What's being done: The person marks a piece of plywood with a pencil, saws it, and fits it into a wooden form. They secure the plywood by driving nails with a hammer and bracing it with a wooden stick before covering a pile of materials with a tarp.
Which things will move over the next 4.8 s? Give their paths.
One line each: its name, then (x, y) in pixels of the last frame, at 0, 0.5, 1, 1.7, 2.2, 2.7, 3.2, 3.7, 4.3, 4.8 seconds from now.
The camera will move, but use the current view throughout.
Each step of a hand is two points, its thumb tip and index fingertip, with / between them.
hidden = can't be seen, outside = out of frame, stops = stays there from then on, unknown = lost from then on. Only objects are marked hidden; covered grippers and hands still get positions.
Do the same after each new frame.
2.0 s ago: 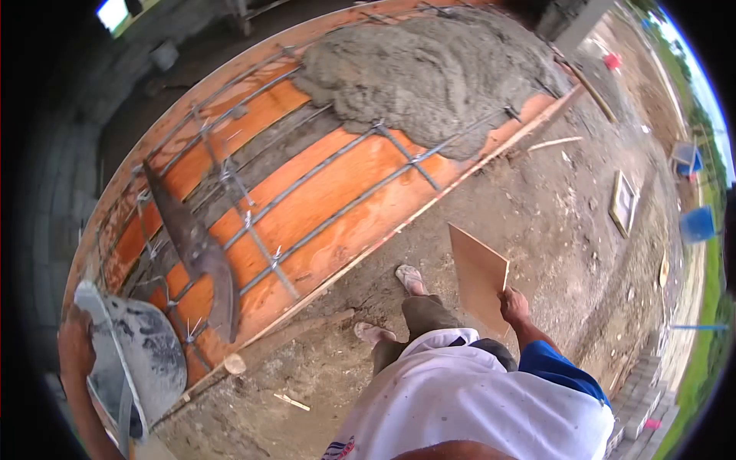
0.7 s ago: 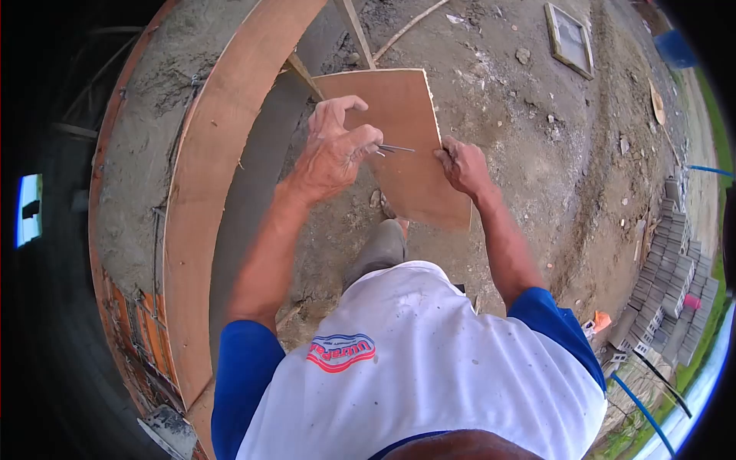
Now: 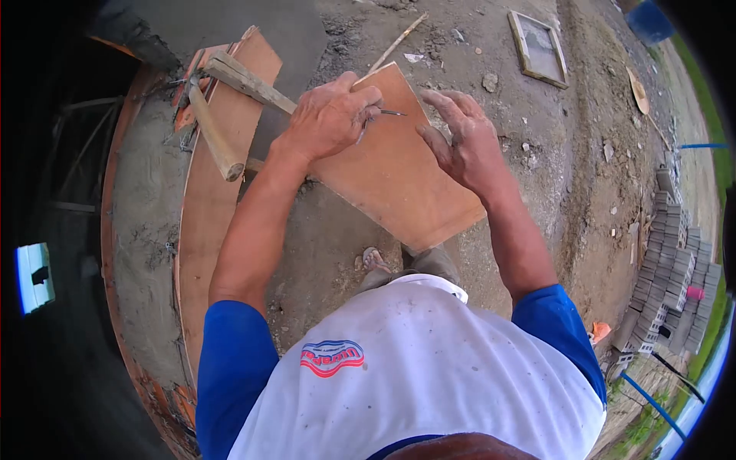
notched plywood piece: (391, 172) (395, 54) outside (238, 10) (245, 47) (246, 53) (245, 55) (245, 58) (234, 29) (223, 43)
left hand: (369, 110)/(373, 103) (396, 27)/(403, 20) outside (216, 20)/(228, 14) (228, 24)/(237, 23) (226, 31)/(238, 31) (220, 35)/(228, 35) (222, 37)/(226, 41) (223, 37)/(225, 35) (223, 37)/(224, 34)
right hand: (424, 127)/(430, 113) (420, 31)/(417, 29) outside (299, 13)/(298, 18) (285, 60)/(283, 66) (286, 67)/(285, 72) (284, 66)/(285, 72) (281, 70)/(283, 76) (280, 24)/(278, 27) (229, 42)/(229, 42)

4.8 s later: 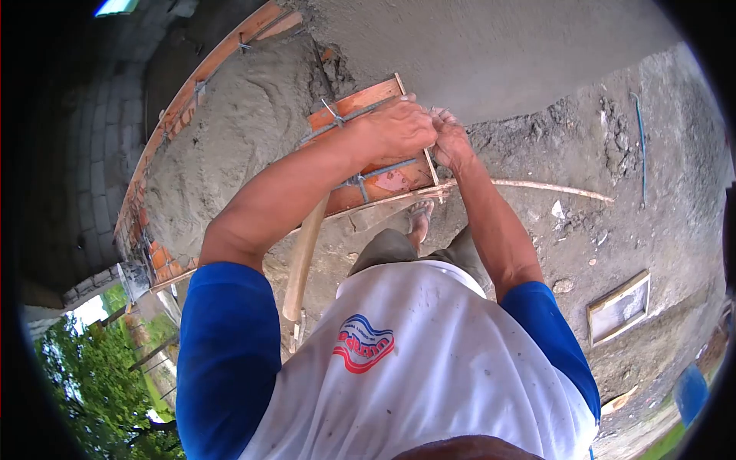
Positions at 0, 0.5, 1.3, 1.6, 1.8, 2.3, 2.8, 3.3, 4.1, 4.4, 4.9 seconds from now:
notched plywood piece: (416, 127) (417, 129) (451, 150) (448, 149) (449, 148) (439, 142) (439, 146) (441, 148) (426, 153) (425, 145) (434, 157)
claw hammer with wooden handle: (305, 247) (314, 215) (471, 79) (490, 70) (511, 70) (540, 50) (500, 60) (452, 56) (445, 119) (429, 126) (459, 123)
left hand: (415, 144)/(421, 138) (316, 242)/(298, 223) (460, 82)/(493, 71) (481, 79)/(503, 67) (492, 74)/(516, 64) (515, 63)/(529, 50) (484, 63)/(491, 54) (459, 63)/(467, 54) (424, 126)/(460, 108) (414, 140)/(441, 119) (449, 125)/(479, 118)
right hand: (431, 110)/(430, 112) (423, 99)/(423, 99) (420, 101)/(412, 104) (418, 103)/(411, 104) (418, 103)/(410, 105) (424, 112)/(418, 114) (423, 113)/(421, 117) (427, 111)/(425, 117) (445, 163)/(442, 161) (447, 165)/(439, 169) (445, 169)/(435, 170)

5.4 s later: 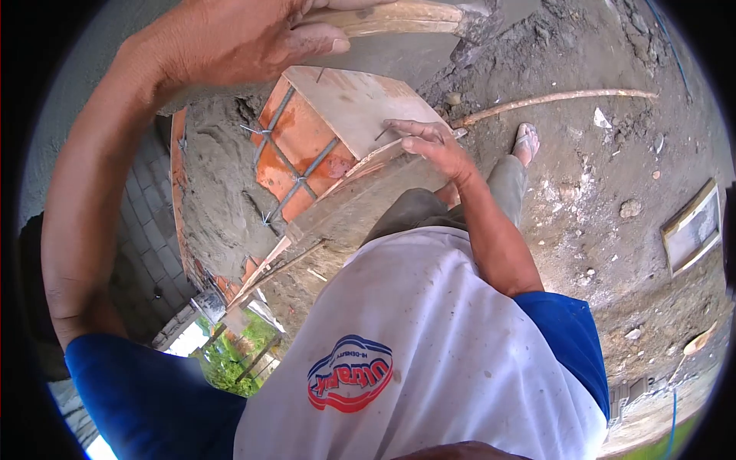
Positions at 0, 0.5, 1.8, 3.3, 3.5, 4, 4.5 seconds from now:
claw hammer with wooden handle: (357, 20) (373, 4) (349, 75) (408, 27) (360, 66) outside (276, 31)
left hand: (327, 53)/(372, 14) (338, 54)/(380, 11) (330, 74)/(377, 55) (356, 49)/(416, 29) (331, 66)/(388, 50) outside (274, 19)/outside
right hand: (394, 145)/(388, 131) (387, 158)/(390, 135) (386, 158)/(398, 132) (390, 158)/(402, 134) (388, 163)/(396, 129) (373, 179)/(364, 115) (369, 175)/(363, 116)

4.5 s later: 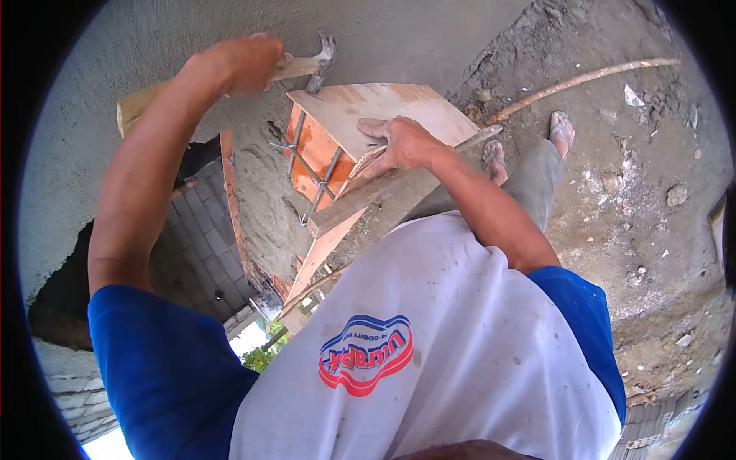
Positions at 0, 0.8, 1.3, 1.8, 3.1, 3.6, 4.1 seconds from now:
notched plywood piece: (377, 113) (346, 116) stops
claw hammer with wooden handle: (265, 75) (462, 178) (491, 173) (450, 200) (333, 285) (333, 289) (339, 295)
long forked wooden stick: (575, 80) (575, 80) (601, 71) outside (326, 82) (296, 56) (284, 54)
left hand: (259, 67)/(284, 43) (462, 202)/(455, 193) (492, 191)/(482, 179) (441, 245)/(433, 219) (345, 323)/(338, 305) (346, 322)/(338, 303) (352, 322)/(344, 305)
right hand: (371, 174)/(363, 124) (588, 92)/(599, 98) (584, 67)/(587, 68) (486, 1)/outside (363, 103)/(355, 86) (315, 114)/(322, 102) (319, 126)/(326, 97)

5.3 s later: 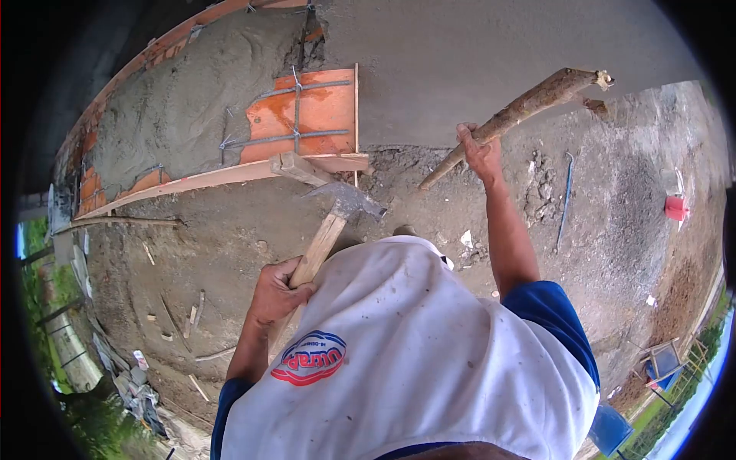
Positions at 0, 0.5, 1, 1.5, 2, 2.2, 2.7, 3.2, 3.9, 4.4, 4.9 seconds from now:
claw hammer with wooden handle: (320, 247) (407, 274) (390, 303) (378, 369) (393, 414) (384, 410) (338, 414) (290, 407) (238, 393) (198, 364) (174, 346)
long forked wooden stick: (506, 118) (497, 139) (499, 135) (485, 153) (384, 170) (298, 171) (200, 202) (209, 203) (186, 168) (204, 158) (166, 184)
left hand: (311, 288)/(313, 270) (415, 309)/(408, 298) (399, 327)/(390, 324) (395, 375)/(392, 375) (406, 415)/(406, 416) (398, 413)/(398, 413) (353, 410)/(355, 411) unknown
right hand: (457, 130)/(460, 129) (497, 166)/(499, 158) (495, 152)/(506, 144) (464, 182)/(468, 180) (365, 310)/(377, 298) (298, 351)/(305, 338) (189, 292)/(190, 274) (196, 272)/(197, 257) (158, 228)/(163, 219) (167, 207)/(173, 202) (137, 242)/(138, 238)

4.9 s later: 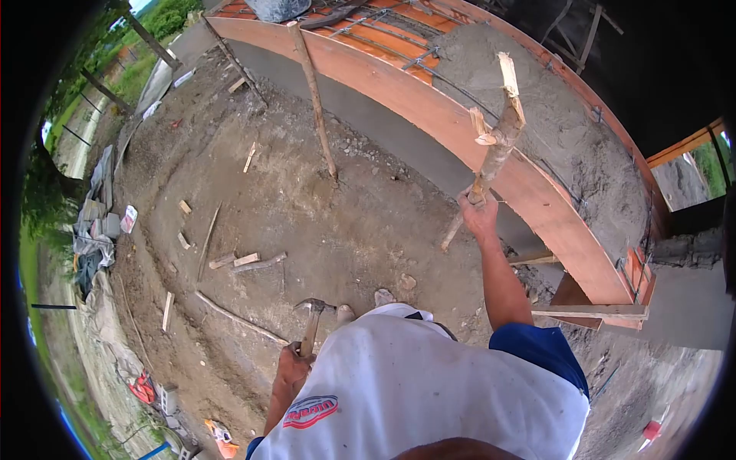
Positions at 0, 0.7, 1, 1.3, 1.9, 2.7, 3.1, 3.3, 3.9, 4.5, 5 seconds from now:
claw hammer with wooden handle: (309, 333) (301, 405) (299, 421) (302, 416) (262, 395) (216, 374) (152, 316) (167, 287) (124, 129) outside (201, 4)
long forked wooden stick: (485, 175) (347, 192) (265, 199) (215, 220) (92, 380) (99, 335) (105, 315) stops
left hand: (313, 356)/(307, 351) (308, 414)/(307, 416) (308, 426)/(308, 429) (310, 419)/(313, 422) (267, 392)/(278, 397) (220, 372)/(225, 375) (158, 309)/(158, 313) (170, 295)/(169, 300) (124, 147)/(119, 144) outside (204, 78)/(205, 74)
right hand: (462, 197)/(468, 195) (309, 246)/(310, 236) (214, 270)/(211, 267) (176, 299)/(170, 299) (85, 365)/(72, 353) (210, 246)/(212, 243) (191, 228)/(193, 225) (195, 205)/(198, 202) (288, 206)/(299, 205) (326, 215)/(332, 213) (307, 180)/(311, 183)

